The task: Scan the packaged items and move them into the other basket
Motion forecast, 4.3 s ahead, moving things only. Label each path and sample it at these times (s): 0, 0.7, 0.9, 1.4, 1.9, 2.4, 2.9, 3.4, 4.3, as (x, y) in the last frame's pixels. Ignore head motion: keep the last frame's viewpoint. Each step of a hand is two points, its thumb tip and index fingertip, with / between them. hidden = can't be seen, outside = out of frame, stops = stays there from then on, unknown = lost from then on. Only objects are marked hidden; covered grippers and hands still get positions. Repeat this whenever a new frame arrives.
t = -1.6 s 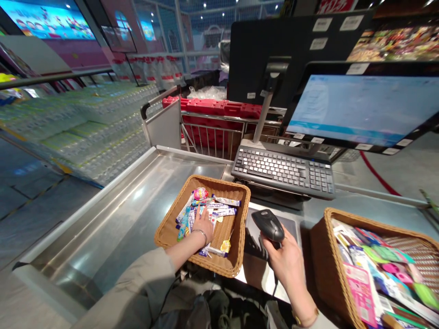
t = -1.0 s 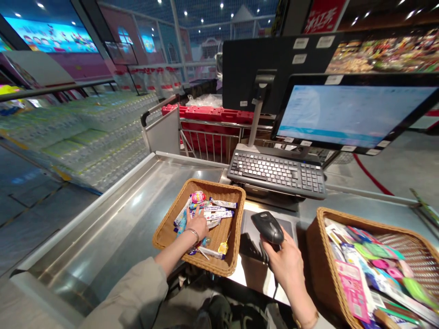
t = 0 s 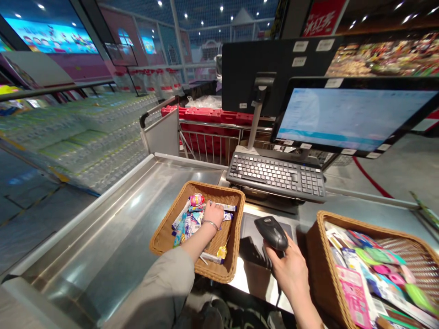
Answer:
black handheld barcode scanner: (272, 234) (279, 235) (275, 234) (269, 231) (278, 234) (276, 233) (285, 238) (293, 244) (322, 257)
white and blue candy stick pack: (226, 207) (226, 212) (226, 213) (218, 212) (217, 212) (222, 202) (254, 202) (273, 207) (292, 215)
left hand: (222, 215)/(222, 211) (229, 208)/(231, 209) (224, 219)/(224, 222) (211, 221)/(203, 214) (205, 218)/(201, 216) (214, 210)/(213, 208) (243, 206)/(240, 207) (259, 211)/(256, 212) (276, 216)/(273, 216)
right hand: (268, 243)/(273, 238) (275, 245)/(280, 242) (272, 243)/(276, 238) (267, 241)/(270, 237) (276, 244)/(279, 239) (274, 244)/(276, 240) (285, 251)/(287, 244) (293, 261)/(295, 254) (321, 273)/(327, 261)

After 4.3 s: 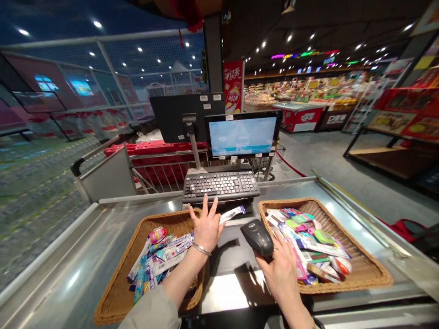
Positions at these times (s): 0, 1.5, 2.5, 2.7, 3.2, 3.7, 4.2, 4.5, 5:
black handheld barcode scanner: (257, 238) (346, 244) (357, 245) (336, 236) (276, 223) (232, 230) (223, 230) (223, 230) (227, 232)
white and blue candy stick pack: (232, 214) (289, 211) (309, 221) (302, 223) (302, 223) hidden hidden hidden hidden
left hand: (223, 220)/(221, 220) (282, 218)/(284, 218) (297, 221)/(296, 207) (285, 222)/(281, 206) (238, 235)/(232, 217) (189, 256)/(185, 240) (143, 266)/(149, 252) (136, 275)/(147, 270) (142, 268)/(147, 271)
right hand: (259, 251)/(261, 239) (341, 253)/(349, 248) (349, 249)/(356, 246) (329, 240)/(337, 238) (271, 233)/(277, 228) (229, 240)/(236, 234) (219, 240)/(226, 235) (219, 240)/(227, 235) (223, 241)/(231, 238)

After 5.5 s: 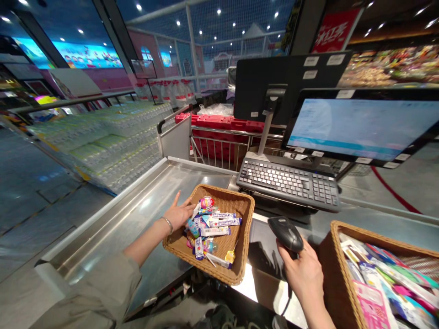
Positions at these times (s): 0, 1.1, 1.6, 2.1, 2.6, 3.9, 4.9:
black handheld barcode scanner: (285, 235) (313, 245) (303, 247) (303, 250) (307, 251) (318, 258) (370, 281)
blue candy tube with green cap: (193, 227) (240, 216) (253, 211) (264, 213) (272, 213) (284, 218) (315, 229)
left hand: (190, 219)/(193, 218) (233, 213)/(229, 213) (244, 212)/(241, 210) (254, 214)/(252, 214) (260, 214)/(258, 214) (272, 218)/(268, 219) (300, 226)/(293, 226)
right hand: (282, 244)/(286, 241) (309, 258)/(314, 251) (302, 262)/(304, 256) (304, 265)/(306, 255) (308, 268)/(309, 258) (320, 275)/(321, 267) (363, 294)/(378, 284)

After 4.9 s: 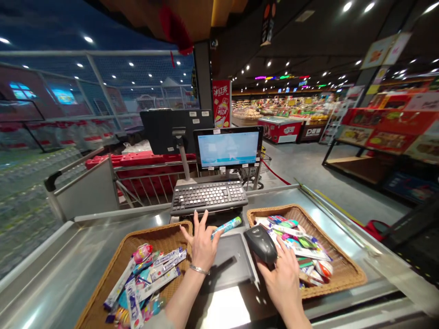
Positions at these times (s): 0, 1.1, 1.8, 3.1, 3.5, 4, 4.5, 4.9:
black handheld barcode scanner: (261, 245) (320, 238) (329, 237) (238, 239) (220, 243) (215, 245) (214, 241) (212, 242)
blue candy tube with green cap: (228, 227) (273, 222) (278, 213) (271, 216) stops
left hand: (219, 230)/(217, 233) (268, 222)/(265, 224) (276, 214)/(272, 208) (208, 249)/(199, 233) (182, 264)/(173, 250) (156, 263)/(144, 250) (118, 282)/(122, 273) (121, 278)/(125, 272)
right hand: (259, 256)/(265, 244) (316, 245)/(321, 244) (325, 241)/(329, 244) (237, 249)/(242, 243) (218, 254)/(224, 251) (212, 256)/(219, 251) (212, 252)/(219, 248) (210, 252)/(216, 246)

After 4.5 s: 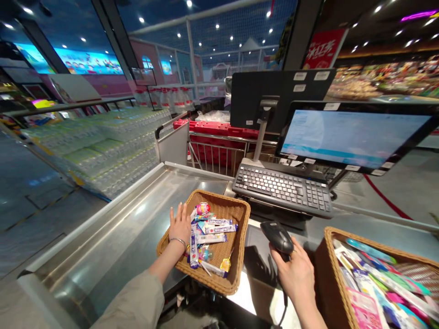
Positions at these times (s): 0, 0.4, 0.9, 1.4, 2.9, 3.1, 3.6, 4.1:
black handheld barcode scanner: (276, 237) (273, 236) (279, 237) (276, 239) (293, 256) (294, 256) (291, 256) (296, 257)
white and blue candy stick pack: (193, 215) (193, 215) (193, 215) (193, 215) (258, 227) (262, 226) (263, 225) (266, 224)
left hand: (188, 220)/(190, 215) (189, 218)/(191, 215) (191, 216)/(194, 214) (189, 217)/(193, 217) (246, 231)/(248, 226) (250, 230)/(252, 225) (253, 230)/(254, 224) (254, 230)/(256, 224)
right hand: (274, 248)/(279, 246) (271, 246)/(276, 242) (276, 249)/(281, 245) (274, 250)/(278, 246) (296, 274)/(294, 266) (297, 275)/(295, 269) (296, 274)/(292, 266) (300, 274)/(296, 266)

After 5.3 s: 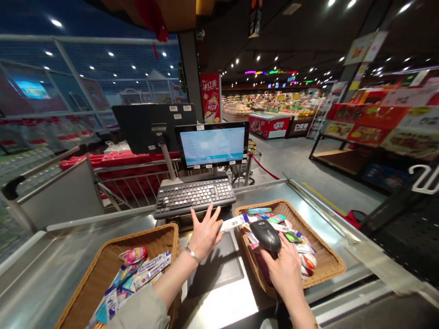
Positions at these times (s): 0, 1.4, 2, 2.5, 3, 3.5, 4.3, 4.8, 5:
black handheld barcode scanner: (265, 236) hidden (239, 228) (192, 241) (183, 242) (182, 239) stops
white and blue candy stick pack: (234, 222) (263, 216) (264, 221) stops
left hand: (222, 229)/(223, 224) (259, 217)/(258, 204) (209, 236)/(204, 219) (150, 268)/(144, 250) (126, 281)/(126, 264) (122, 278)/(127, 272) (126, 267)/(121, 287) (129, 270)/(125, 293) (127, 270)/(125, 293)

